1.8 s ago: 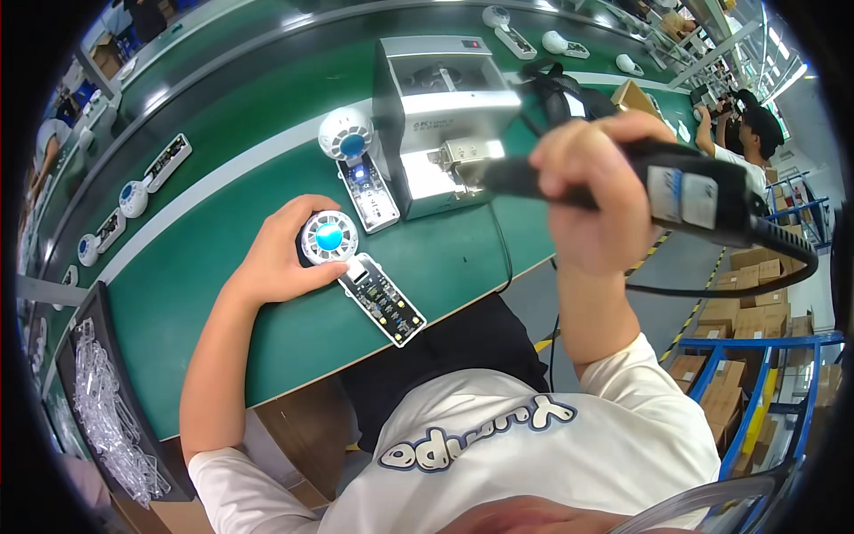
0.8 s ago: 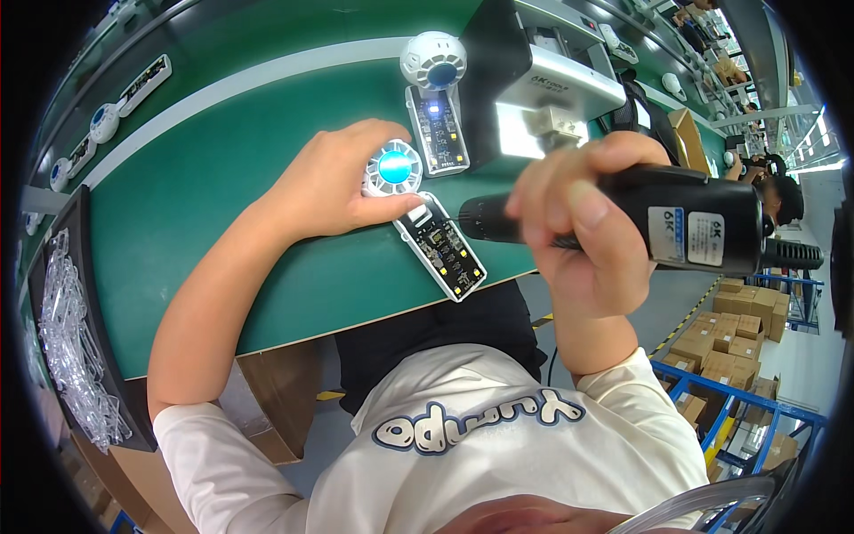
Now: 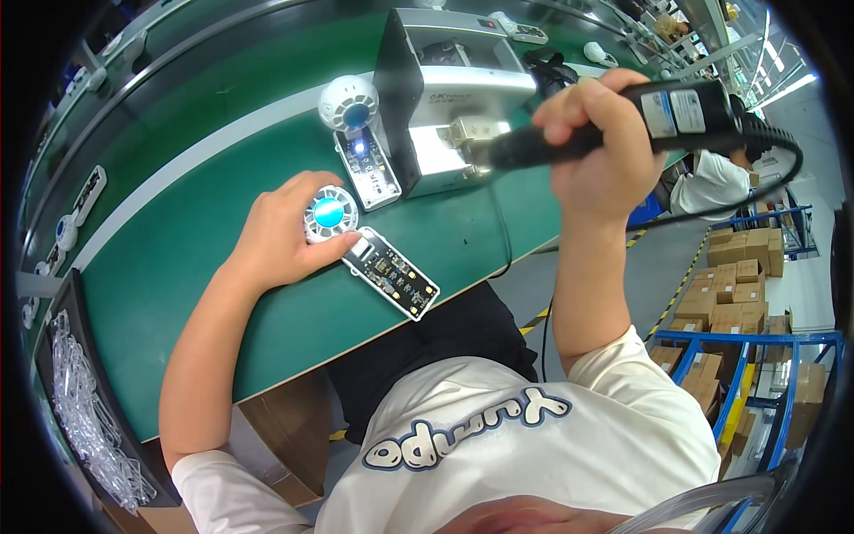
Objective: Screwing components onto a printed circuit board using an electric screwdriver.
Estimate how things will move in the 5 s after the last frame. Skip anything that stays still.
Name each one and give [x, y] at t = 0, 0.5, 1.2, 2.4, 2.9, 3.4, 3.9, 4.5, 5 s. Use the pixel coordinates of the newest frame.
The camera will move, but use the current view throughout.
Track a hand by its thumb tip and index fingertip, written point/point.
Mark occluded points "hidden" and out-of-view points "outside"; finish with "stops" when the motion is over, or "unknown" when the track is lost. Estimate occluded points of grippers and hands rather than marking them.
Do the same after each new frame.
black electric screwdriver: [614, 131] [505, 236] [497, 210] [552, 259] [640, 167] [555, 285] [513, 307] [572, 212] [562, 215]
white handheld fan with exposed circuit board: [367, 250] [340, 266] [335, 261] [342, 247] [354, 247] [338, 252] [332, 256] [191, 190] [75, 178]
left hand: [351, 237]/[338, 187] [356, 236]/[338, 186] [351, 237]/[339, 185] [328, 227]/[316, 175] [331, 229]/[315, 179] [331, 224]/[318, 174] [334, 224]/[319, 175] [163, 169]/[155, 152] [149, 88]/[121, 87]
right hand: [594, 83]/[597, 62] [502, 234]/[469, 146] [488, 210]/[466, 140] [539, 266]/[527, 202] [632, 139]/[636, 102] [572, 289]/[562, 216] [517, 333]/[509, 267] [608, 188]/[593, 170] [587, 188]/[572, 177]

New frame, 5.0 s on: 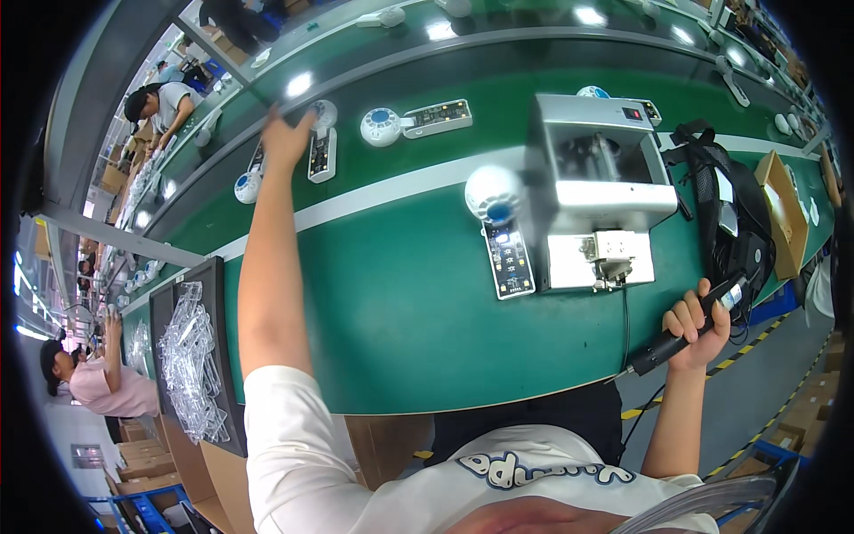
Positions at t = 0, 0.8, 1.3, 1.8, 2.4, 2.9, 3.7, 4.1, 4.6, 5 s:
black electric screwdriver: [687, 327] [679, 348] [722, 312] [581, 369] [595, 338] [711, 298] [592, 418] [714, 334] [611, 432] [568, 436]
white handheld fan with exposed circuit board: [322, 139] [454, 331] [482, 333] [477, 339] [468, 343] [475, 348] [467, 343] [474, 354] [464, 348] [458, 346]
left hand: [314, 115]/[284, 107] [453, 282]/[422, 239] [476, 308]/[461, 256] [483, 313]/[468, 266] [478, 316]/[463, 269] [475, 314]/[458, 273] [476, 309]/[465, 267] [479, 316]/[462, 273] [474, 302]/[459, 261] [473, 303]/[458, 261]
right hand: [718, 303]/[706, 288] [719, 320]/[709, 309] [714, 272]/[714, 231] [578, 357]/[577, 289] [555, 320]/[557, 272] [692, 271]/[693, 213] [581, 427]/[594, 379] [716, 299]/[734, 248] [631, 434]/[639, 383] [574, 453]/[578, 399]

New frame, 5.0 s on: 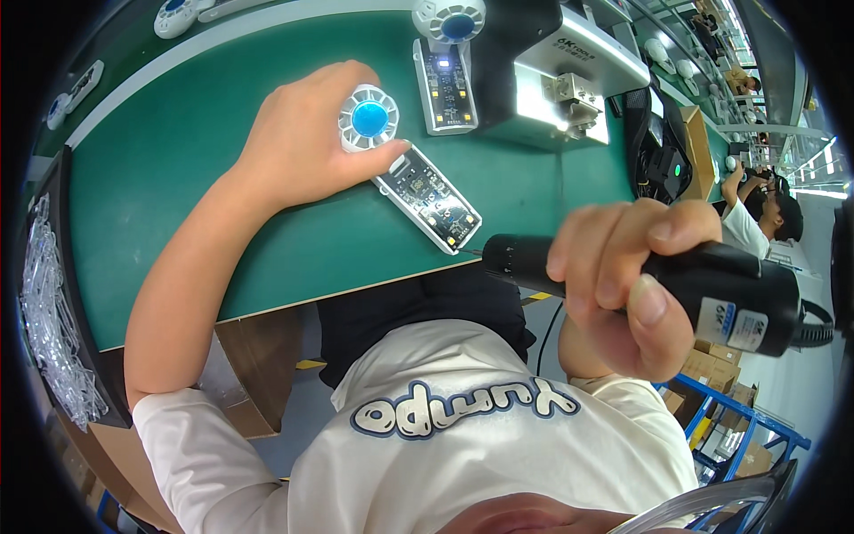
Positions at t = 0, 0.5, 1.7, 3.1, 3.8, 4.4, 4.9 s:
black electric screwdriver: [643, 283] [638, 296] [624, 184] [620, 212] [614, 207] [729, 242] [732, 177]
white handheld fan with exposed circuit board: hidden outside outside outside outside [448, 134] [429, 189]
left hand: [385, 143]/[369, 90] [393, 161]/[364, 104] [403, 154]/[377, 98] outside outside [385, 125]/[381, 55] [404, 171]/[414, 105]
right hand: [641, 310]/[667, 222] [578, 310]/[631, 269] [586, 165]/[585, 64] [635, 200]/[627, 183] [625, 195]/[618, 173] [728, 237]/[728, 213] [723, 141]/[719, 108]

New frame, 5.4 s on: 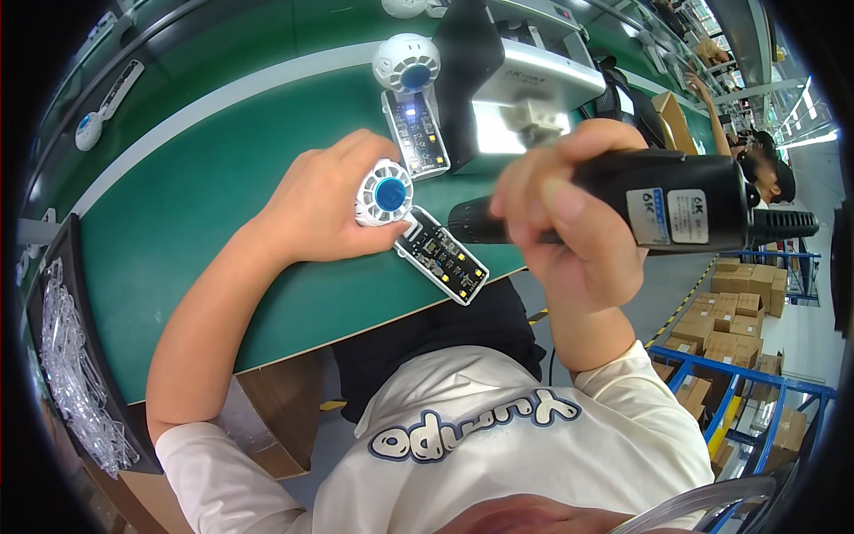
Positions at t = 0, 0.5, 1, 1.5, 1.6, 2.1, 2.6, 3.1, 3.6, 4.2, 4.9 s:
black electric screwdriver: [607, 207] [665, 201] [689, 174] [627, 267] [623, 266] [699, 184] [632, 274] [587, 312] [700, 178] [585, 251] [536, 161]
white handheld fan with exposed circuit board: [420, 234] [416, 232] [410, 228] [412, 228] [411, 227] [419, 229] [406, 223] [398, 229] [413, 229] [396, 229] [388, 236]
left hand: [391, 223]/[393, 163] [390, 221]/[389, 162] [379, 214]/[375, 157] [380, 215]/[380, 155] [378, 214]/[379, 154] [379, 217]/[379, 158] [372, 204]/[373, 147] [374, 205]/[371, 149] [375, 211]/[373, 151] [379, 203]/[376, 145] [376, 204]/[371, 144]
right hand: [573, 198]/[568, 126] [606, 185]/[611, 127] [667, 148]/[684, 118] [611, 280]/[615, 207] [601, 282]/[606, 211] [696, 153]/[706, 125] [651, 277]/[655, 210] [578, 343]/[585, 276] [713, 157]/[713, 124] [591, 240]/[590, 154] [476, 153]/[458, 102]

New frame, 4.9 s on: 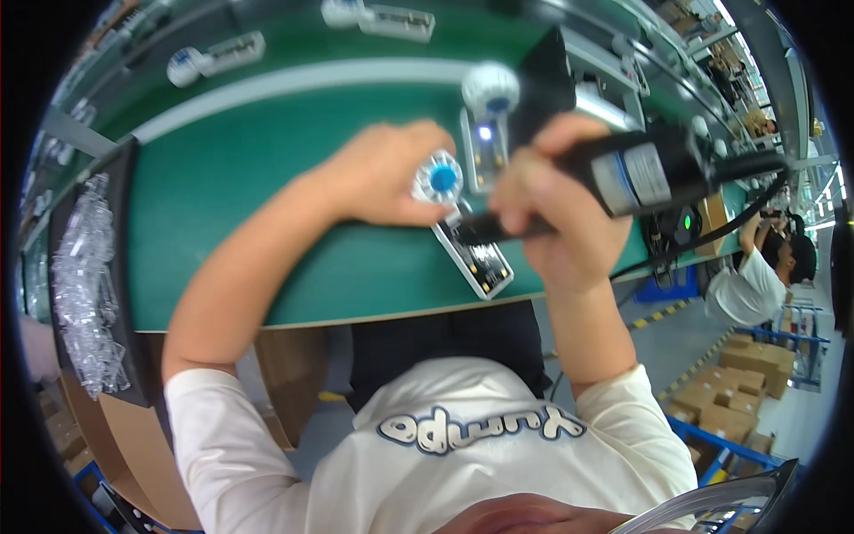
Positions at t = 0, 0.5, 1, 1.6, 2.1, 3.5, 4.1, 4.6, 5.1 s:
black electric screwdriver: [587, 191] [624, 265] [622, 246] hidden hidden [638, 225] [639, 228] [620, 239] [603, 252]
white handheld fan with exposed circuit board: [460, 226] [295, 46] [94, 134] stops
left hand: [439, 206]/[445, 154] [276, 55]/[250, 40] [641, 265]/[642, 247] [627, 235]/[626, 219] [652, 259]/[655, 245] [675, 321]/[687, 311] [677, 341]/[691, 336] [642, 479]/[653, 483] outside
right hand: [544, 176]/[537, 134] [656, 248]/[648, 233] [634, 218]/[623, 212] [626, 217]/[619, 224] [634, 216]/[626, 228] [637, 213]/[624, 206] [638, 211]/[625, 205] [636, 224]/[625, 215] [632, 230]/[622, 221]

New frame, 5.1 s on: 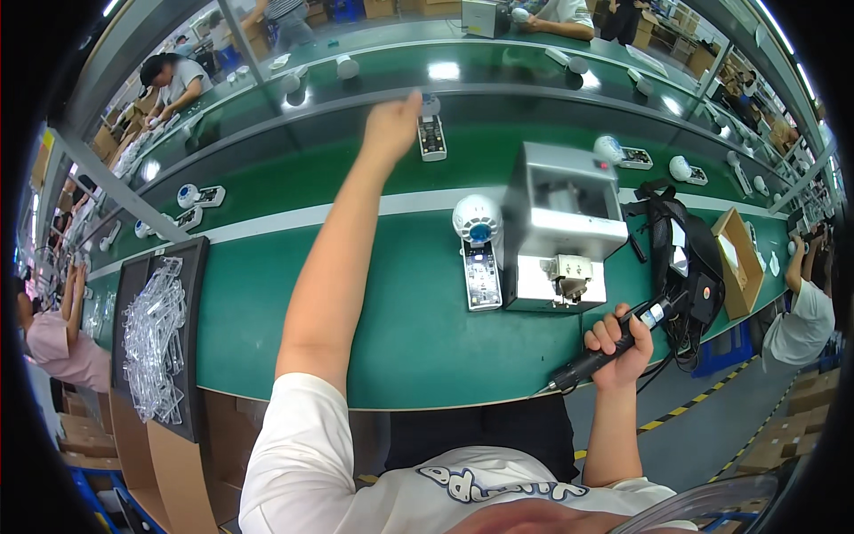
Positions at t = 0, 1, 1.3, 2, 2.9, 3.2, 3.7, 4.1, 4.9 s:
black electric screwdriver: [610, 347] [613, 348] [611, 351] [658, 308] [562, 322] [665, 331] [609, 384] [592, 393] [658, 307]
white handheld fan with exposed circuit board: [430, 128] [410, 275] [409, 290] [470, 338] [477, 337] [475, 338] stops
left hand: [430, 100]/[416, 120] [417, 288]/[385, 226] [421, 270]/[426, 226] [461, 325]/[453, 285] [464, 317]/[458, 282] [464, 321]/[453, 287] stops
right hand: [638, 320]/[626, 313] [639, 322]/[628, 313] [642, 319]/[629, 310] [653, 287]/[658, 257] [548, 319]/[542, 275] [682, 314]/[685, 276] [620, 385]/[623, 335] [598, 405]/[603, 359] [660, 285]/[663, 243]

